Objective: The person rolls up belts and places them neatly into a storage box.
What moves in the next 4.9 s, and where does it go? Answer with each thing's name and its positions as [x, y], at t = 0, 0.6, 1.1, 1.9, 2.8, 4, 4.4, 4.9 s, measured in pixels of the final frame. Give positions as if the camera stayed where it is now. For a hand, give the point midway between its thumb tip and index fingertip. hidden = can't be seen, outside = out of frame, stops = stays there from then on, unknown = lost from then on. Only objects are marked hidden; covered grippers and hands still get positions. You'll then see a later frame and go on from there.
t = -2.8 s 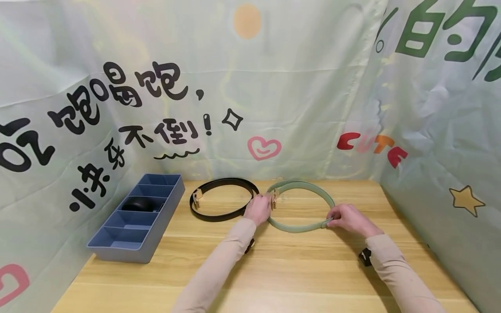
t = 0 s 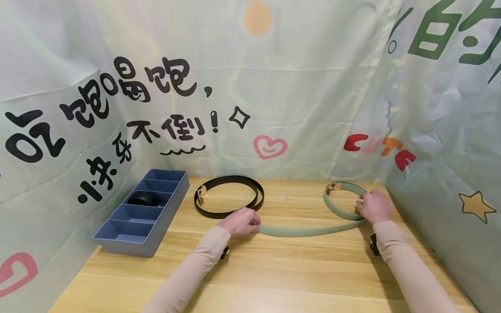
left hand: [263, 231] [267, 228] [267, 224] [276, 223] [280, 224] [276, 230] stops
right hand: [364, 202] [288, 234] [281, 231] [279, 232] [281, 232] [277, 229] stops

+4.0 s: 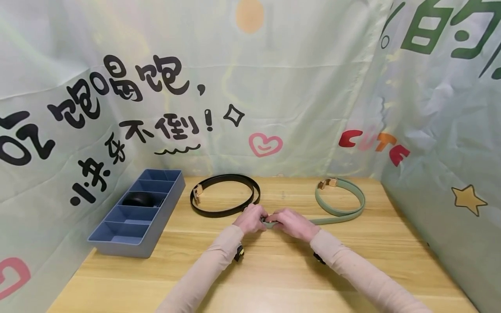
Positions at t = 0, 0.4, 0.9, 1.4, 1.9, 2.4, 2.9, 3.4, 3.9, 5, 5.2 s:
green belt with gold buckle: [327, 208] [326, 208] [325, 208] [324, 207] [322, 207] [320, 208] [319, 207] [318, 207] [316, 208] stops

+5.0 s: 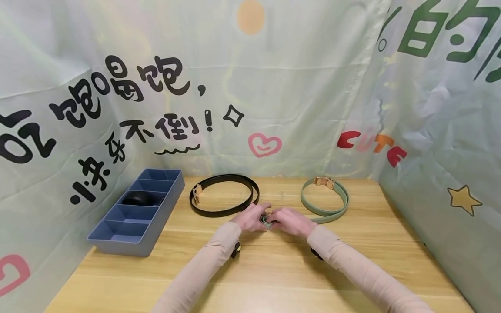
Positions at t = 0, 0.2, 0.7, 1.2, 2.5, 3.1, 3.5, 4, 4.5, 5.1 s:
green belt with gold buckle: [312, 207] [311, 207] [310, 208] [310, 207] [307, 206] [306, 206] [305, 207] stops

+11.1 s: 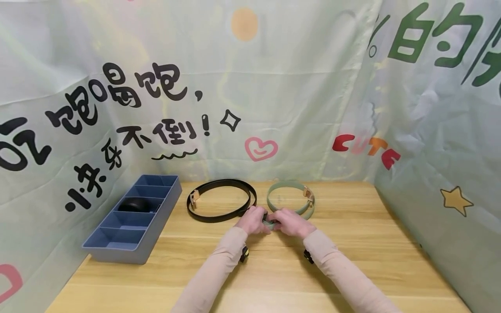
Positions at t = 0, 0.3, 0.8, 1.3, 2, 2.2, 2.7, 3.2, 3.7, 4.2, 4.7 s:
green belt with gold buckle: [288, 204] [287, 204] [286, 203] [284, 204] [284, 204] [282, 205] [281, 204] stops

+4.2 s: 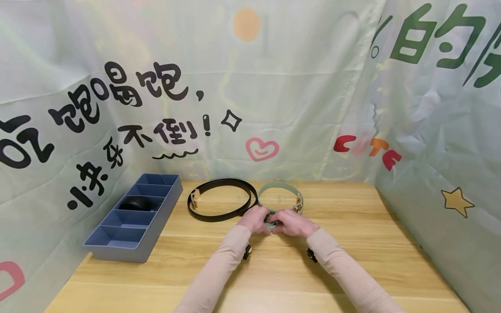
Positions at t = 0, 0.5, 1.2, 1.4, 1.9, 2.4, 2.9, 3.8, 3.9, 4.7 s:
green belt with gold buckle: [279, 205] [279, 205] [278, 206] [278, 206] [279, 206] [279, 207] [278, 210] [303, 214] [306, 215] [313, 210]
right hand: [274, 231] [275, 228] [275, 228] [274, 228] [276, 228] [277, 228] [288, 212] [321, 204] [326, 205] [287, 219]

